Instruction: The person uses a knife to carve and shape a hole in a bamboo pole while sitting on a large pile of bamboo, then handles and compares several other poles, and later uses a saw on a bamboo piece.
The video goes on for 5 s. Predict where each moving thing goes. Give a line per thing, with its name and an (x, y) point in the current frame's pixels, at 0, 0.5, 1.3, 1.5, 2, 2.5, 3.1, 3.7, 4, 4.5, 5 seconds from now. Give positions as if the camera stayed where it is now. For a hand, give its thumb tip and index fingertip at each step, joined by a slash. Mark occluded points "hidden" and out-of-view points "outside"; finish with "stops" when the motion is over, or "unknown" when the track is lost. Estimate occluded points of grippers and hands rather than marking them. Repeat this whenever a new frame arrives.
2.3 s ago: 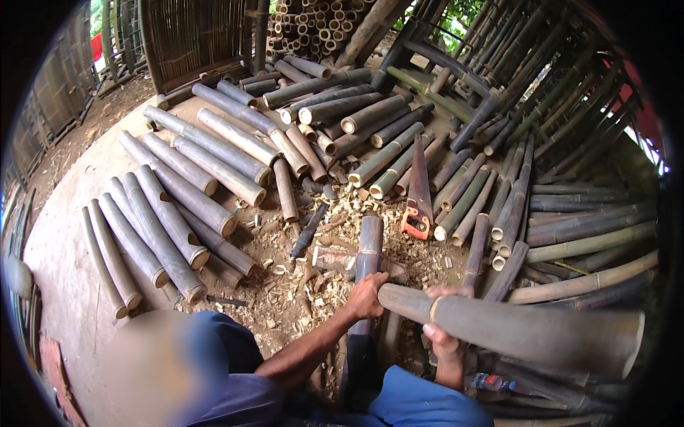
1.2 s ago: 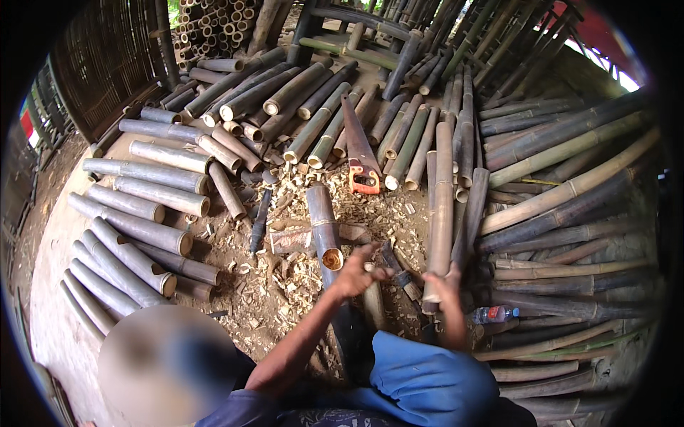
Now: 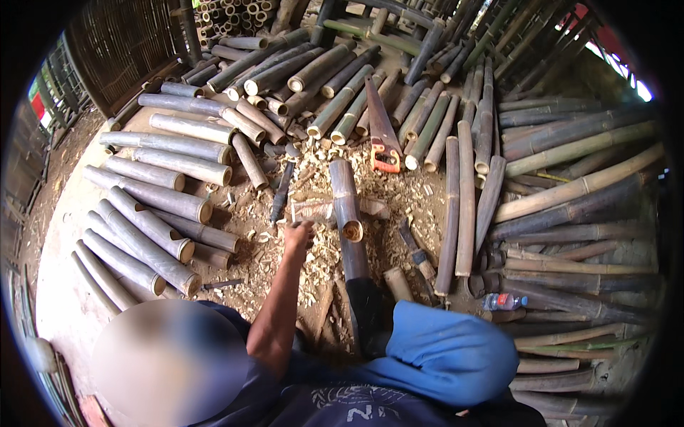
dark bamboo tube with carved holes: (352, 235) (350, 238) (431, 162) (423, 159) stops
plain gray bamboo tube: (145, 248) (145, 248) (145, 248) (145, 248) (145, 248) (141, 255) (204, 218) (292, 271) stops
gray bamboo tube with two holes: (149, 223) (149, 223) (149, 223) (149, 223) (149, 223) (149, 223) (149, 223) (149, 223) (149, 223) (162, 214) (340, 258)
left hand: (308, 220)/(309, 222) (365, 282)/(343, 273) (421, 165)/(404, 158) (384, 167)/(375, 160) (251, 296)/(247, 285) (143, 246)/(136, 257) (224, 245)/(212, 234) (277, 295)/(275, 268) (175, 230)/(149, 242) (177, 245)/(182, 242) (295, 326)/(286, 292)
right hand: (416, 363)/(435, 363) (425, 345)/(438, 340) (450, 337)/(455, 329) (452, 344)/(455, 336) (414, 349)/(414, 337) (391, 318)/(393, 310) (401, 288)/(405, 281) (407, 254)/(416, 244) (414, 253)/(420, 242) (414, 259)/(423, 248) (410, 245)/(410, 232)

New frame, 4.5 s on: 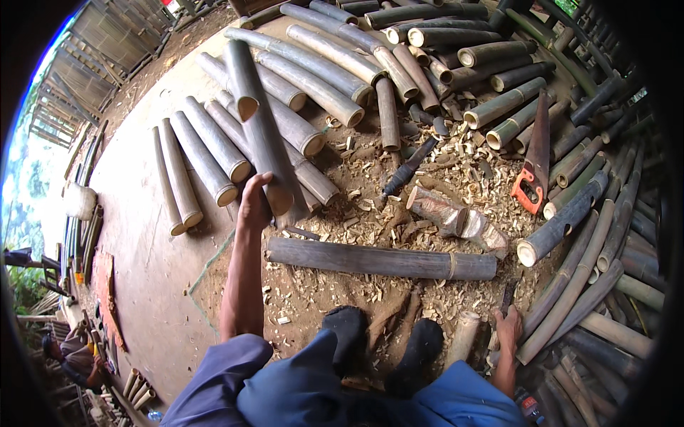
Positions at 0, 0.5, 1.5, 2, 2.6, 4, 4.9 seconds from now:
gray bamboo tube with two holes: (263, 130) (439, 281) (397, 290) (398, 296) (399, 291) stops
short carving knife with wrapped wooden handle: (503, 312) (503, 312) (503, 312) (503, 312) (503, 312) (503, 312) (405, 302)
left hand: (265, 170)/(274, 169) (346, 321)/(359, 280) (395, 283)/(393, 242) (382, 308)/(394, 259) (386, 276)/(383, 245) (365, 300)/(383, 244) (368, 297)/(380, 242)
right hand: (494, 311)/(508, 305) (505, 305)/(511, 288) (475, 289)/(481, 276) (475, 292)/(482, 279) (475, 291)/(483, 278) (500, 298)/(514, 287) (400, 310)/(405, 300)

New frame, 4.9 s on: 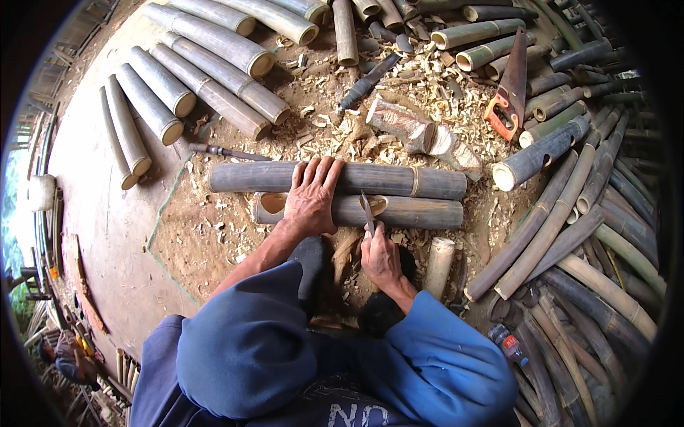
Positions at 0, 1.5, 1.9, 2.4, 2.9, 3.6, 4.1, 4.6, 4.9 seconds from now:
gray bamboo tube with two holes: (358, 210) (358, 210) (358, 210) (358, 210) (358, 210) (358, 210) (358, 210) (366, 211) (362, 224)
short carving knife with wrapped wooden handle: (371, 227) (398, 236) (323, 238) (274, 240) (271, 239) (292, 244) (309, 197) (472, 258) (489, 239)
left hand: (331, 222)/(339, 160) (330, 223)/(340, 159) (274, 226)/(265, 158) (268, 226)/(253, 161) (269, 223)/(254, 161) (265, 226)/(262, 163) (264, 228)/(261, 163) (289, 242)/(289, 190) (299, 238)/(303, 204)
right hand: (367, 236)/(371, 225) (393, 230)/(396, 228) (332, 238)/(336, 227) (290, 225)/(295, 219) (291, 222)/(297, 218) (319, 227)/(318, 219) (346, 170)/(350, 169) (473, 249)/(474, 239) (476, 234)/(493, 230)

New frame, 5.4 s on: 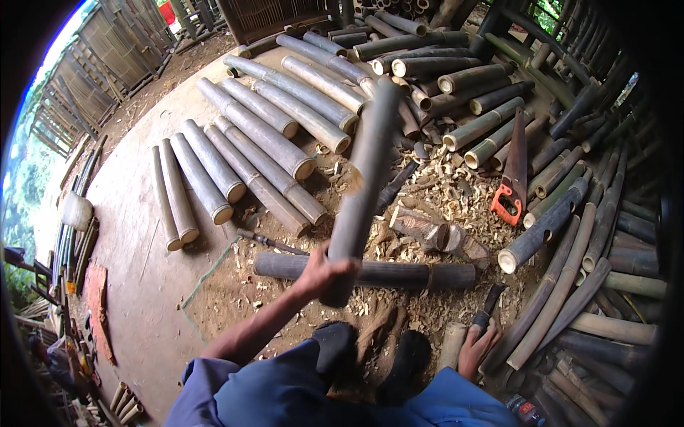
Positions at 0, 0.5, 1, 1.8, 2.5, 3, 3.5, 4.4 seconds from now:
plain gray bamboo tube: (367, 273) (367, 273) (369, 273) (250, 157) (369, 266) (358, 269) (363, 285) (362, 285)
gray bamboo tube with two holes: (363, 187) (313, 130) (306, 121) stops
short carving knife with wrapped wooden handle: (484, 315) (497, 307) stops
notched wooden support block: (439, 235) (439, 235) (439, 235) (439, 235) (439, 235) (442, 235) (417, 255) (417, 255)
left hand: (356, 265)/(352, 251) (331, 157)/(329, 163) (334, 261)/(331, 271) (285, 226)/(261, 191) (368, 284)/(357, 260) (348, 296)/(338, 269) (350, 305)/(345, 280) (351, 311)/(336, 291)
right hand: (475, 328)/(494, 319) (445, 346)/(475, 333) (441, 343)/(468, 333) (456, 385)/(466, 382) (492, 276)/(520, 263) (473, 264)/(492, 238) (452, 322)/(467, 317) (461, 402)/(459, 406)

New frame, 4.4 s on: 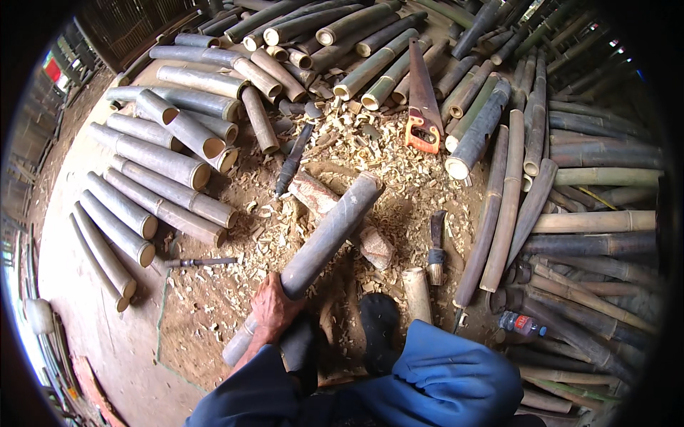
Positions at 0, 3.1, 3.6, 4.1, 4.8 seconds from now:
long machete with dark handle: (460, 318) (383, 183) (394, 200) (367, 210) (377, 184)
right hand: (454, 340)/(454, 344) (389, 205)/(402, 207) (393, 205)/(406, 209) (383, 219)/(397, 213) (384, 200)/(393, 209)

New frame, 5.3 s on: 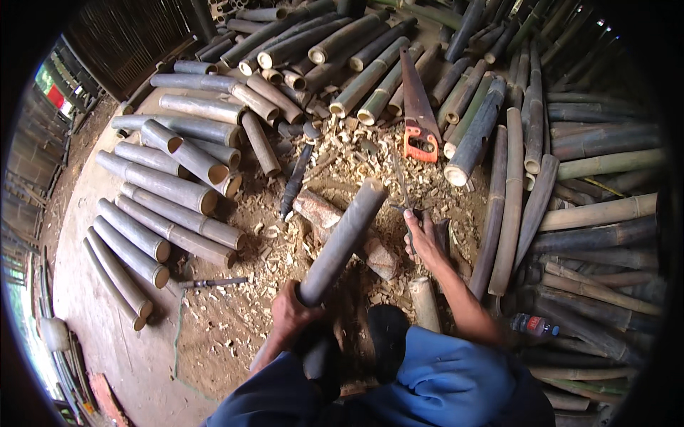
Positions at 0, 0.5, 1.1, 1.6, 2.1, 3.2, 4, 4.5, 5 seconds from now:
plain gray bamboo tube: (321, 278) (260, 185) (275, 207) (275, 304) stops
long machete with dark handle: (406, 201) (415, 225) (411, 215) (411, 215) (416, 217) (355, 268) (359, 260) (368, 272) (363, 267)
notched wooden support block: (345, 233) (345, 233) (347, 229) (350, 276) stops
left hand: (322, 307)/(298, 288) (262, 188)/(283, 178) (268, 261)/(249, 230) (253, 311)/(257, 290) (297, 316)/(297, 279) (293, 311)/(289, 294) (295, 306)/(290, 289) stops
right hand: (404, 215)/(417, 212) (418, 246)/(427, 239) (375, 271)/(398, 243) (367, 324)/(388, 309) (419, 234)/(430, 229) (381, 306)/(386, 282) (382, 296)/(388, 279) (384, 296)/(391, 284) (384, 291)/(395, 279)

